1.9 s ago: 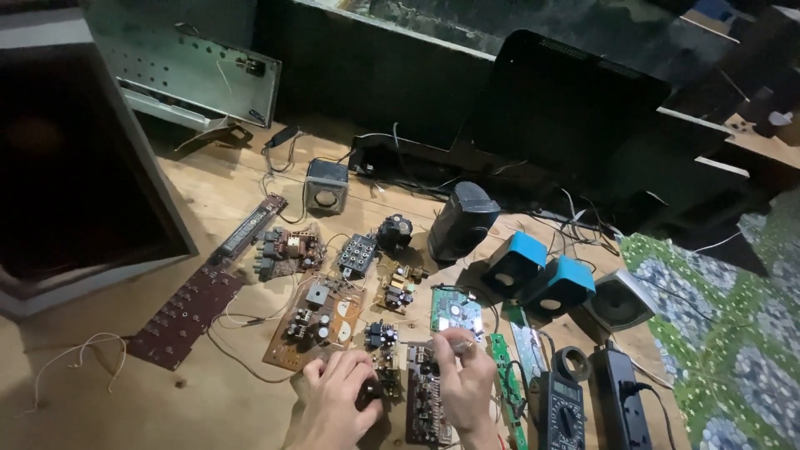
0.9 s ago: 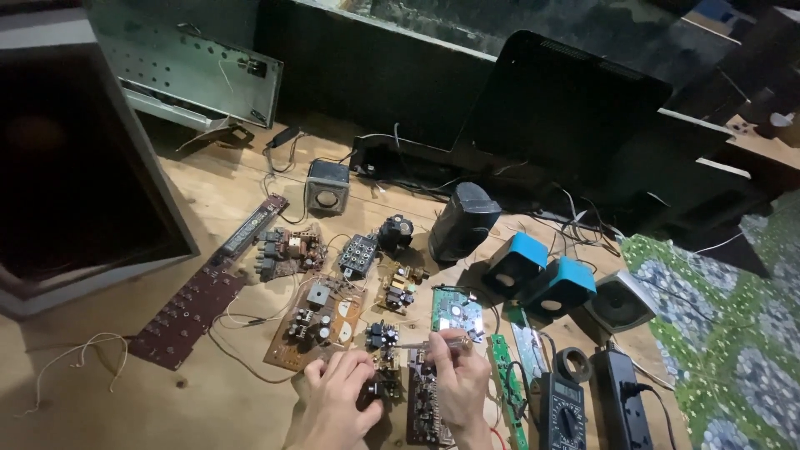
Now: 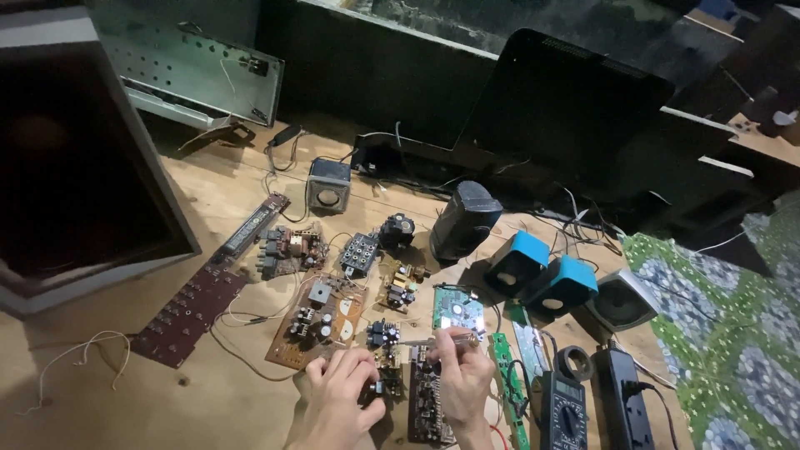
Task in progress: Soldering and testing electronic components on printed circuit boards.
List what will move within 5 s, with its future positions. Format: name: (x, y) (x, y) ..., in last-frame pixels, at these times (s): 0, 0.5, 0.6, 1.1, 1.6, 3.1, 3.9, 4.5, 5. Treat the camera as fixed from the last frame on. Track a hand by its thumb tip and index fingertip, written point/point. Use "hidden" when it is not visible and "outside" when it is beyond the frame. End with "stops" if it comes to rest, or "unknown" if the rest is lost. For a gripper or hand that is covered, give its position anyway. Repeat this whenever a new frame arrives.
small screwdriver with clear handle: (439, 341) (443, 341) (443, 342) (433, 347) (419, 351) (419, 355) (414, 357) (410, 363) (427, 352)
right hand: (443, 336)/(433, 341) (451, 330)/(441, 335) (450, 329)/(440, 340) (432, 342)/(423, 350) (414, 347)/(410, 351) (416, 352)/(410, 356) (406, 353)/(409, 352) (400, 359)/(402, 355) (426, 350)/(419, 356)

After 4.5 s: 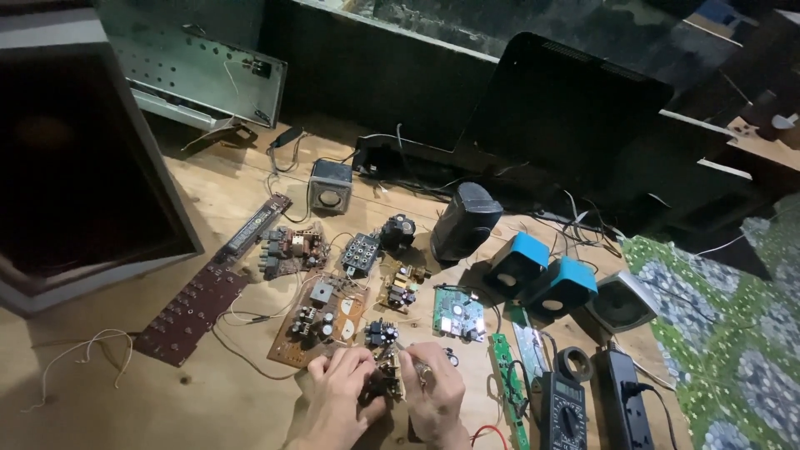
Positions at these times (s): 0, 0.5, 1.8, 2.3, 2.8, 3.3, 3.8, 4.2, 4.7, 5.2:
small screwdriver with clear handle: (411, 361) (428, 351) (411, 361) (424, 353) (424, 355) (422, 357) (420, 354) (421, 355) (420, 354) (427, 348)
right hand: (401, 357)/(403, 354) (427, 349)/(420, 355) (402, 354)/(401, 357) (422, 350)/(415, 352) (422, 349)/(419, 352) (419, 351)/(414, 353) (417, 350)/(414, 353) (415, 351)/(410, 356) (415, 351)/(410, 353) (426, 346)/(424, 346)

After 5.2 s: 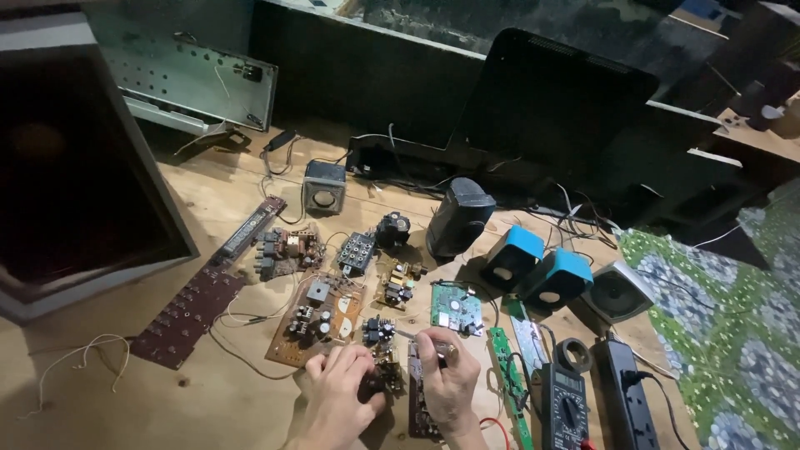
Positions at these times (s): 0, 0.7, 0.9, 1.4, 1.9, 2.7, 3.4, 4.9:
right hand: (423, 339)/(421, 339) (425, 338)/(422, 340) (421, 338)/(416, 340) (418, 340)/(415, 340) (418, 339)/(416, 341) (424, 339)/(421, 342) (414, 341)/(411, 346) (440, 329)/(433, 334)

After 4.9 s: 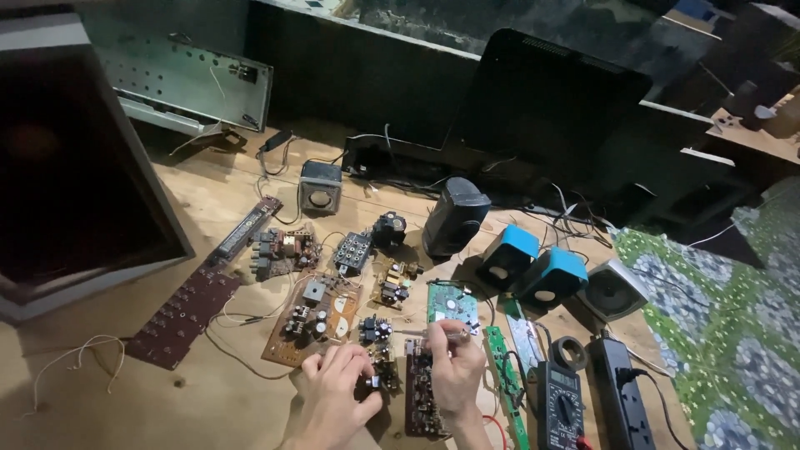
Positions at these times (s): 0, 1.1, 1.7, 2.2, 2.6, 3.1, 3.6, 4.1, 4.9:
right hand: (435, 327)/(428, 332) (423, 330)/(417, 328) (415, 334)/(410, 329) (416, 332)/(411, 329) (419, 331)/(414, 328) (421, 330)/(417, 329) (433, 331)/(428, 337) stops

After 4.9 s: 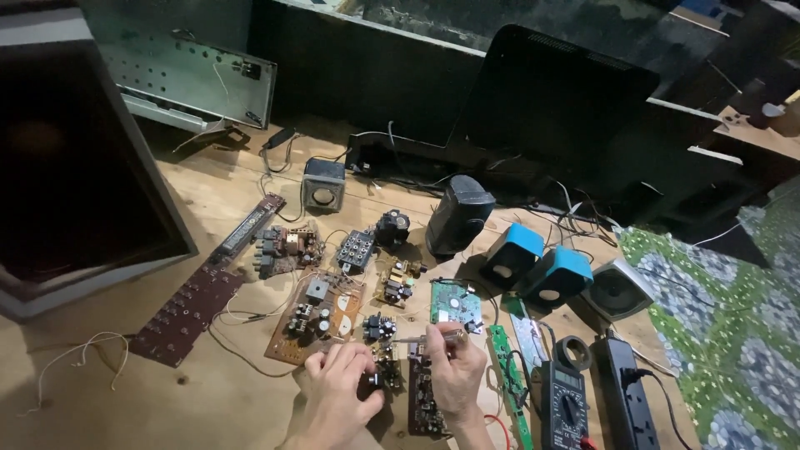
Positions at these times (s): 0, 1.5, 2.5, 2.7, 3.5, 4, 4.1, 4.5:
small screwdriver with clear handle: (431, 337) (427, 340) (414, 343) (410, 349) stops
right hand: (432, 331)/(426, 339) (430, 334)/(424, 342) (412, 340)/(409, 347) (405, 344)/(405, 350) (397, 351)/(399, 355) stops

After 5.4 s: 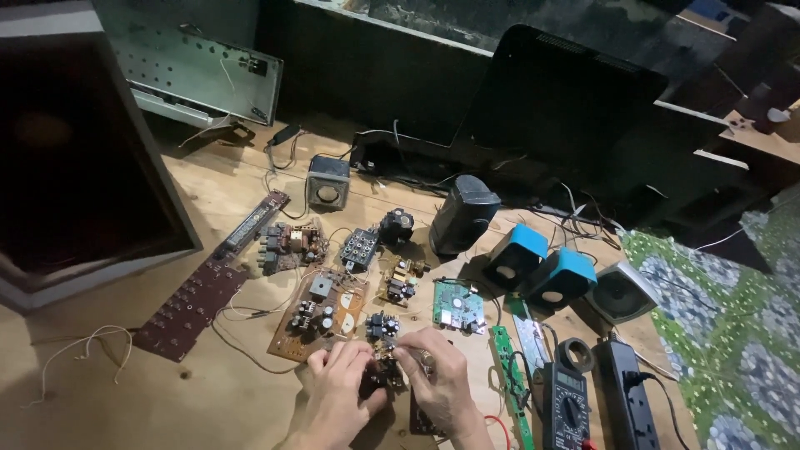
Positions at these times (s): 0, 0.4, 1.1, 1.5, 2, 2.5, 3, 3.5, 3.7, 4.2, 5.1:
small screwdriver with clear handle: (405, 350) (406, 349) (415, 347) (417, 345) (422, 340) (424, 337) (426, 336) (425, 336) (431, 336) (426, 337) (419, 340)
right hand: (396, 350)/(396, 345) (397, 350)/(394, 345) (408, 345)/(404, 347) (410, 343)/(406, 343) (418, 338)/(412, 339) (421, 336)/(415, 333) (424, 334)/(417, 335) (422, 336)/(415, 338) (433, 333)/(425, 334) (424, 334)/(419, 334) (414, 339)/(411, 337)

